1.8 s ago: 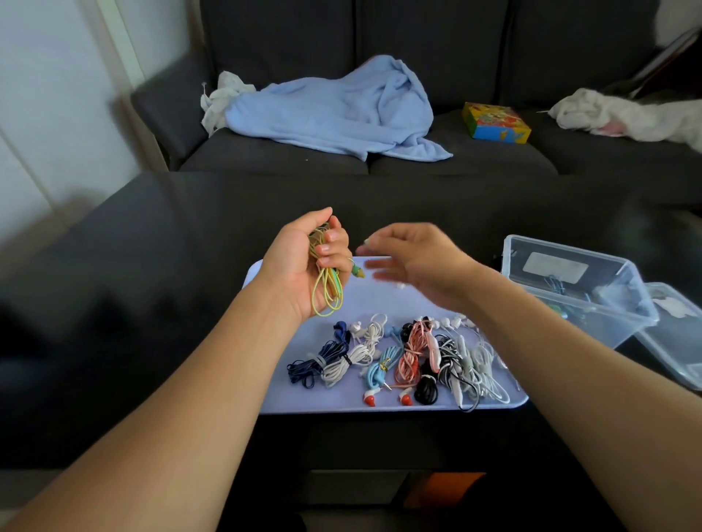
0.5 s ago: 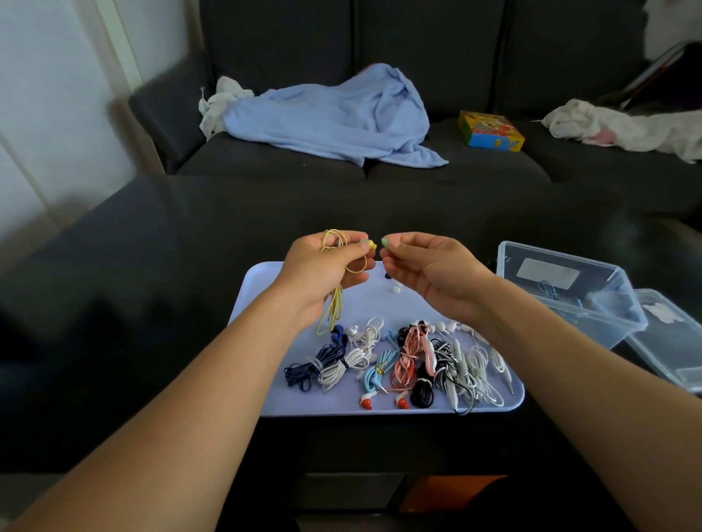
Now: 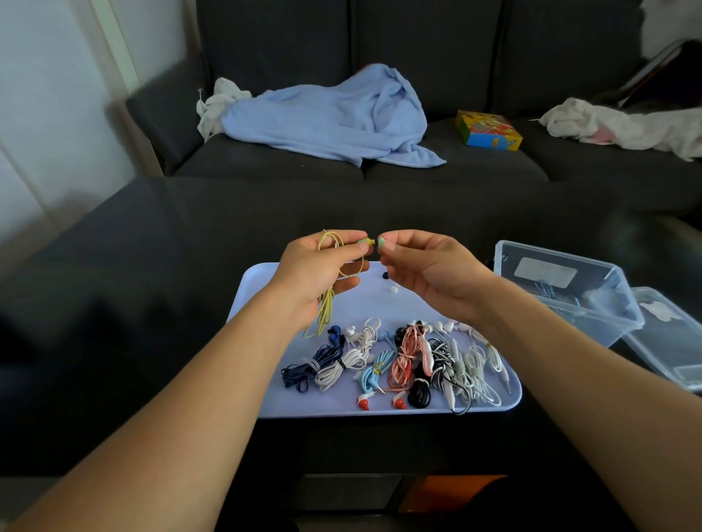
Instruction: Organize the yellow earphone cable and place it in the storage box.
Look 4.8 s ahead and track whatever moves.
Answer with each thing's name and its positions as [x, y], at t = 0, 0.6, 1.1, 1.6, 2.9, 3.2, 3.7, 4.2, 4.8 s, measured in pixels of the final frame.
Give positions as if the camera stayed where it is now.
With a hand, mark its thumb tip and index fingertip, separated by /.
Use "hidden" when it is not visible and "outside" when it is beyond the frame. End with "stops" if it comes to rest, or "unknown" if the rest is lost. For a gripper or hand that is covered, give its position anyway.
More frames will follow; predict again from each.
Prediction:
yellow earphones: [328, 281] [328, 287] [321, 281] [322, 289] [335, 238] [336, 236] [340, 243] [337, 244] [353, 239]
green ear tip: [381, 241] [378, 247] [375, 260] [377, 263] [367, 235] stops
left hand: [368, 243]/[367, 234] [371, 250]/[371, 242] [367, 263]/[370, 254] [368, 266]/[377, 261] [366, 242]/[367, 227] [366, 238]/[365, 225] [366, 238]/[374, 228] stops
right hand: [386, 249]/[378, 245] [385, 252]/[380, 246] [383, 263]/[377, 257] [385, 267]/[377, 262] [381, 240]/[375, 234] [381, 242]/[378, 230] [381, 238]/[376, 230] [380, 238]/[378, 236] [380, 240]/[375, 240]

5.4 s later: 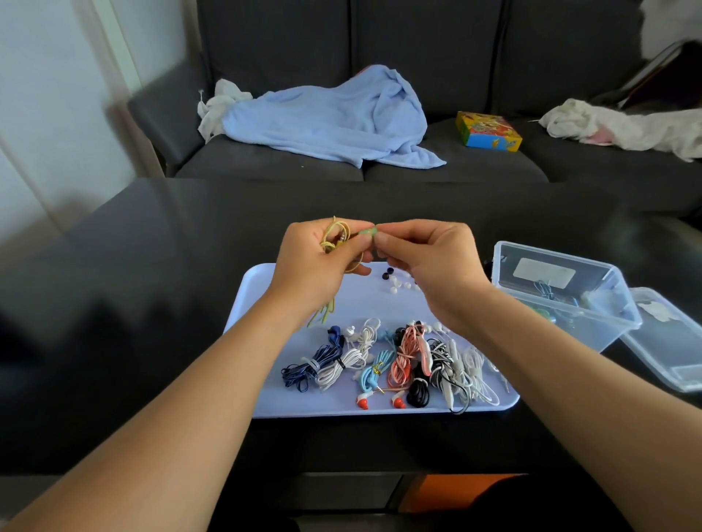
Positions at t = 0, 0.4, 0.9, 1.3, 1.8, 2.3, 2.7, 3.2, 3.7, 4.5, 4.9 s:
yellow earphones: [333, 243] [326, 287] [334, 262] [334, 275] [335, 293] [334, 303] [331, 307] [332, 306] [321, 312] [327, 312] [333, 310]
green ear tip: [371, 231] [373, 240] [374, 244] [378, 241] [387, 253] [381, 255] [382, 262] [386, 270] [377, 274] [382, 272] [390, 263]
left hand: [364, 237]/[371, 229] [366, 244]/[376, 244] [372, 253]/[376, 240] [378, 247]/[376, 240] [380, 255]/[385, 249] [387, 260]/[387, 267] [386, 266]/[388, 277] [387, 265]/[386, 273] [379, 269]/[378, 276] [381, 269]/[381, 278] [388, 262]/[385, 274]
right hand: [380, 239]/[375, 233] [381, 247]/[378, 239] [385, 250]/[378, 253] [394, 251]/[383, 241] [386, 265]/[372, 253] [380, 275]/[374, 251] [375, 278]/[368, 262] [370, 282]/[372, 271] [360, 280]/[364, 277] [365, 280]/[371, 279] [372, 273]/[381, 275]

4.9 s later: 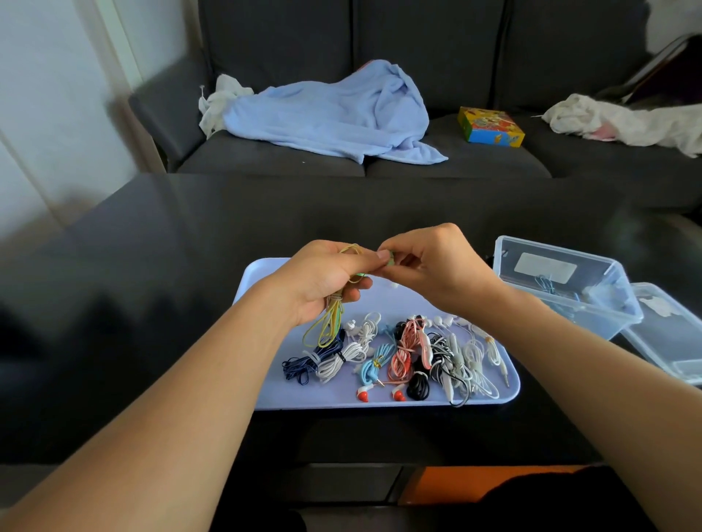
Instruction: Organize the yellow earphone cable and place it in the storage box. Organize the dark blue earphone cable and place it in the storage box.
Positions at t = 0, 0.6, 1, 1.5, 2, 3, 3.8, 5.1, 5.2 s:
yellow earphones: [333, 303] [416, 285] [477, 276] [588, 248] [537, 289] stops
dark blue earphones: [313, 356] [313, 356] hidden hidden hidden [312, 366] [302, 294] [328, 309] [332, 309]
green ear tip: [391, 257] [442, 250] [501, 251] [567, 251] [560, 264] [548, 287] stops
left hand: [388, 256]/[385, 268] [418, 259]/[426, 247] [449, 199]/[468, 236] [439, 227]/[456, 254] [443, 232]/[456, 259] [330, 342]/[324, 319] [309, 277]/[335, 267] [357, 259]/[369, 273] [362, 261]/[372, 273]
right hand: [373, 267]/[382, 269] [446, 259]/[433, 244] [451, 256]/[452, 237] [570, 238]/[564, 225] [531, 276]/[528, 249] [397, 311]/[396, 307] [430, 243]/[420, 248] [395, 268]/[393, 272] [389, 262]/[387, 266]

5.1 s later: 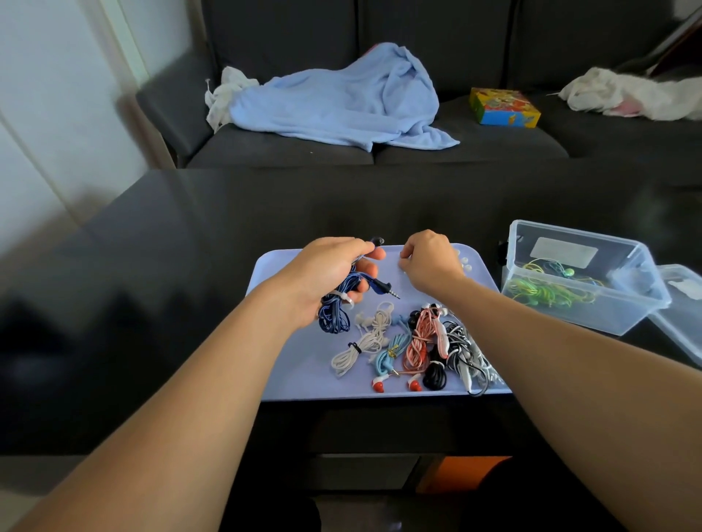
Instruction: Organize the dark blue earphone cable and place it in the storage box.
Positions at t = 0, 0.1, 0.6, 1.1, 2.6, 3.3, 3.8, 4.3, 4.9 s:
dark blue earphones: [341, 298] [344, 298] [318, 304] [302, 299] [359, 292] [359, 294] [359, 291] [360, 290] [371, 286]
black ear tip: hidden hidden hidden hidden [425, 242] [403, 240] [397, 238] [396, 234] [401, 226]
left hand: [369, 248]/[382, 262] [374, 249]/[385, 261] [332, 269]/[342, 276] [312, 264]/[321, 264] [377, 254]/[384, 256] [391, 247]/[396, 248] [389, 243]/[393, 246] [389, 241]/[393, 243] [394, 231]/[405, 232]
right hand: [408, 257]/[406, 260] [401, 251]/[400, 255] [415, 253]/[412, 251] [364, 264]/[363, 263] [431, 249]/[427, 236] [410, 244]/[407, 229] [404, 243]/[402, 227] [401, 241]/[403, 228] [406, 235]/[408, 224]

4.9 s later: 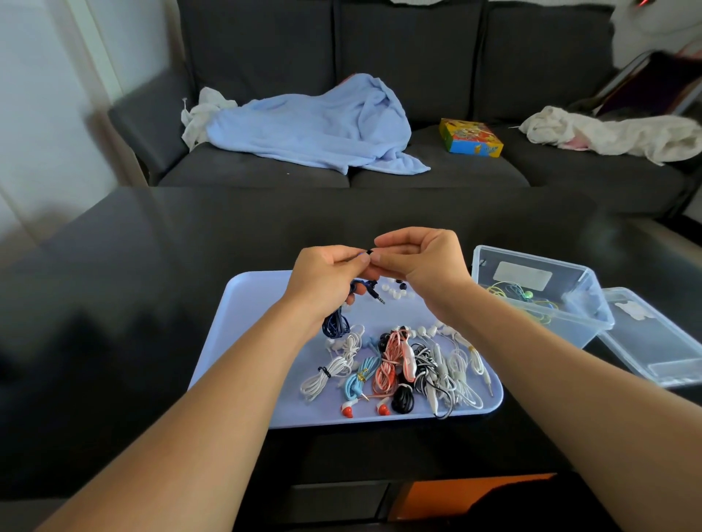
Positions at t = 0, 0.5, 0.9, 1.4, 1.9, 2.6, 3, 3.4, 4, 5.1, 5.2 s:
dark blue earphones: [341, 309] [343, 309] [335, 304] [353, 271] [335, 299] [324, 301] [354, 277] [342, 300] [337, 303] [331, 307] [329, 308]
black ear tip: [370, 251] [373, 250] [362, 245] [366, 244] [362, 236] [358, 242] [371, 251] [374, 241] [373, 246] hidden hidden
left hand: [363, 256]/[374, 257] [364, 254]/[372, 259] [361, 251]/[357, 252] [366, 252]/[360, 251] [356, 240]/[362, 242] [355, 248]/[361, 263] [371, 260]/[362, 254] [371, 244]/[371, 251] [368, 249]/[368, 256] [377, 253]/[361, 258] [375, 255]/[361, 260]
right hand: [375, 260]/[377, 250] [377, 259]/[377, 247] [366, 253]/[372, 243] [368, 251]/[371, 241] [364, 248]/[370, 233] [368, 249]/[362, 243] [379, 260]/[372, 252] [383, 249]/[377, 238] [378, 254]/[373, 242] [373, 252]/[356, 264] [372, 253]/[356, 266]

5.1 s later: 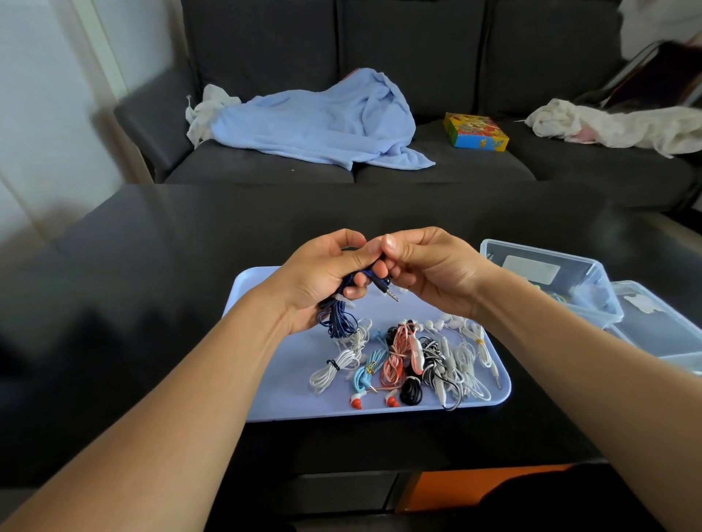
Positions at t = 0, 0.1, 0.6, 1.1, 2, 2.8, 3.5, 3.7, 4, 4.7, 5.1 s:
dark blue earphones: [340, 301] [338, 301] [340, 301] [342, 305] [344, 301] [322, 296] [327, 293] [329, 297] [330, 297] [343, 290] [348, 285]
black ear tip: hidden hidden hidden hidden [383, 246] [326, 262] [330, 244] [343, 253] [344, 255] [344, 243] [346, 234]
left hand: [385, 246]/[369, 252] [384, 249]/[369, 253] [389, 253]/[374, 254] [388, 255]/[377, 256] [377, 253]/[381, 246] [323, 266]/[331, 269] [339, 263]/[341, 249] [345, 269]/[345, 251] [341, 263]/[342, 249] [357, 254]/[348, 238] [361, 250]/[350, 228]
right hand: [382, 245]/[365, 257] [380, 246]/[364, 259] [384, 249]/[368, 262] [386, 253]/[369, 260] [391, 243]/[367, 243] [405, 263]/[402, 266] [388, 269]/[387, 275] [388, 269]/[382, 274] [373, 259]/[367, 253] [373, 244]/[374, 231] [376, 249]/[375, 237]

